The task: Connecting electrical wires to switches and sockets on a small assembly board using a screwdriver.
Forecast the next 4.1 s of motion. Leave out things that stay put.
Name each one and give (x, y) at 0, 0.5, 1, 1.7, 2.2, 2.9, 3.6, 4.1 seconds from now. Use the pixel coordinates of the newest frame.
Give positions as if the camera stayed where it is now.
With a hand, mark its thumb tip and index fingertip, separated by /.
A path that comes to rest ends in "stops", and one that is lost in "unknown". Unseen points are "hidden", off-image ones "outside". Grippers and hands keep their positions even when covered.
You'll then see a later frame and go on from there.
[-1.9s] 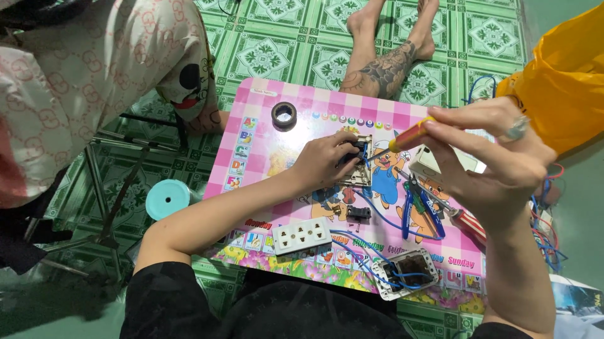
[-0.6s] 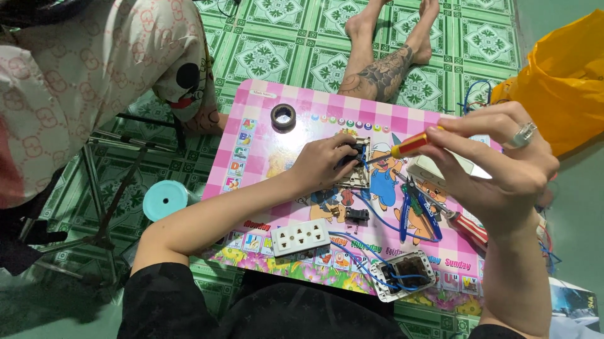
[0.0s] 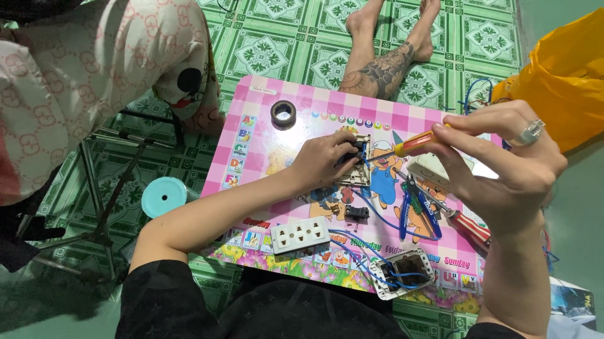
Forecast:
red and yellow screwdriver: (405, 148) (400, 149) (396, 150) (407, 148) (408, 144) (402, 149) (407, 145) (420, 135)
right hand: (418, 140)/(437, 127) (414, 146)/(428, 130) (411, 150)/(414, 134) (411, 147)/(423, 130) (425, 143)/(431, 106) (413, 155)/(415, 124) (413, 144)/(426, 113) (453, 130)/(448, 91)

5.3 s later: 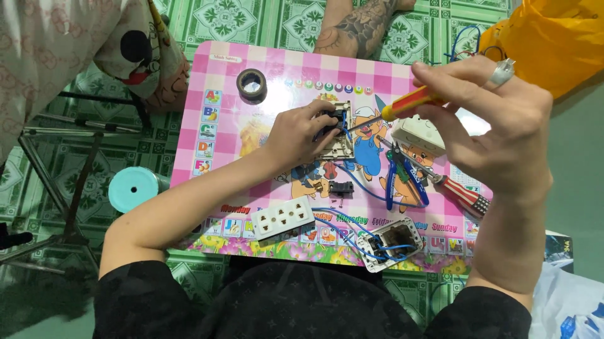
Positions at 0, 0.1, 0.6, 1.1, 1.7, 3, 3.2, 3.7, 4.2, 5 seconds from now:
red and yellow screwdriver: (394, 110) (396, 110) (395, 103) (400, 105) (398, 111) (409, 102) (410, 98) (403, 103) (394, 108) (396, 109)
left hand: (334, 128)/(332, 122) (334, 128)/(333, 122) (335, 128)/(331, 122) (335, 130)/(332, 125) (324, 159)/(334, 125) (316, 164)/(336, 124) stops
right hand: (418, 110)/(416, 73) (410, 104)/(421, 69) (437, 91)/(428, 46) (421, 87)/(427, 59) (433, 94)/(431, 50) (441, 82)/(461, 48) (443, 75)/(459, 38) (435, 82)/(448, 43) (423, 91)/(431, 69) (423, 97)/(440, 71)

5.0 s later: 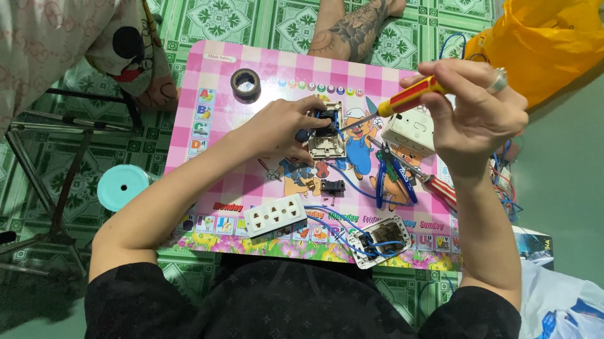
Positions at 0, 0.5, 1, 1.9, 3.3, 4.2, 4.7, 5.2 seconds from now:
red and yellow screwdriver: (392, 105) (384, 99) (380, 108) (377, 109) (370, 107) (377, 107) (413, 99) (466, 123)
left hand: (308, 162)/(327, 124) (311, 164)/(328, 124) (310, 164)/(328, 124) (313, 134)/(327, 123) (313, 134)/(326, 123) (313, 135)/(326, 123) (322, 158)/(327, 123) (311, 150)/(326, 127)
right hand: (417, 94)/(434, 69) (401, 75)/(415, 55) (394, 90)/(414, 71) (390, 97)/(404, 73) (394, 94)/(395, 69) (387, 91)/(410, 71) (380, 116)/(390, 83) (427, 129)/(433, 123)

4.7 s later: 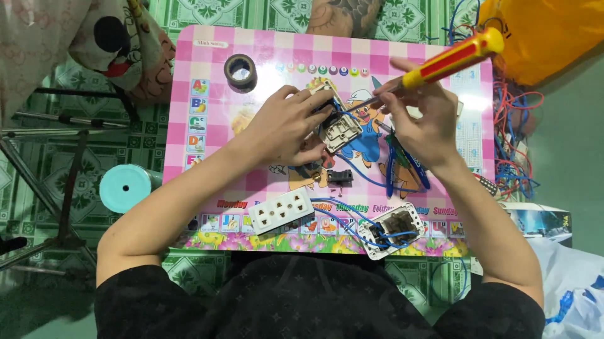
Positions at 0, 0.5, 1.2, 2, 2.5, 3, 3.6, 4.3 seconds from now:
red and yellow screwdriver: (419, 76) (479, 100) (432, 129) (461, 120) (467, 115) (461, 112) (452, 114) (447, 114)
cream switch plate with black modules and blue wires: (333, 118) (333, 123) (329, 121) (329, 121) (329, 121) (325, 123) (326, 119) (321, 120)
left hand: (324, 146)/(327, 107) (311, 138)/(325, 112) (339, 186)/(331, 187) (336, 188)/(332, 182) (328, 186)/(326, 182) (293, 110)/(321, 105) (306, 114)/(321, 113) (304, 108)/(314, 108)
right hand: (382, 97)/(392, 59) (434, 109)/(442, 101) (404, 145)/(404, 123) (435, 134)/(429, 115) (440, 122)/(437, 105) (431, 124)/(437, 106) (428, 128)/(425, 111) (424, 127)/(419, 112)

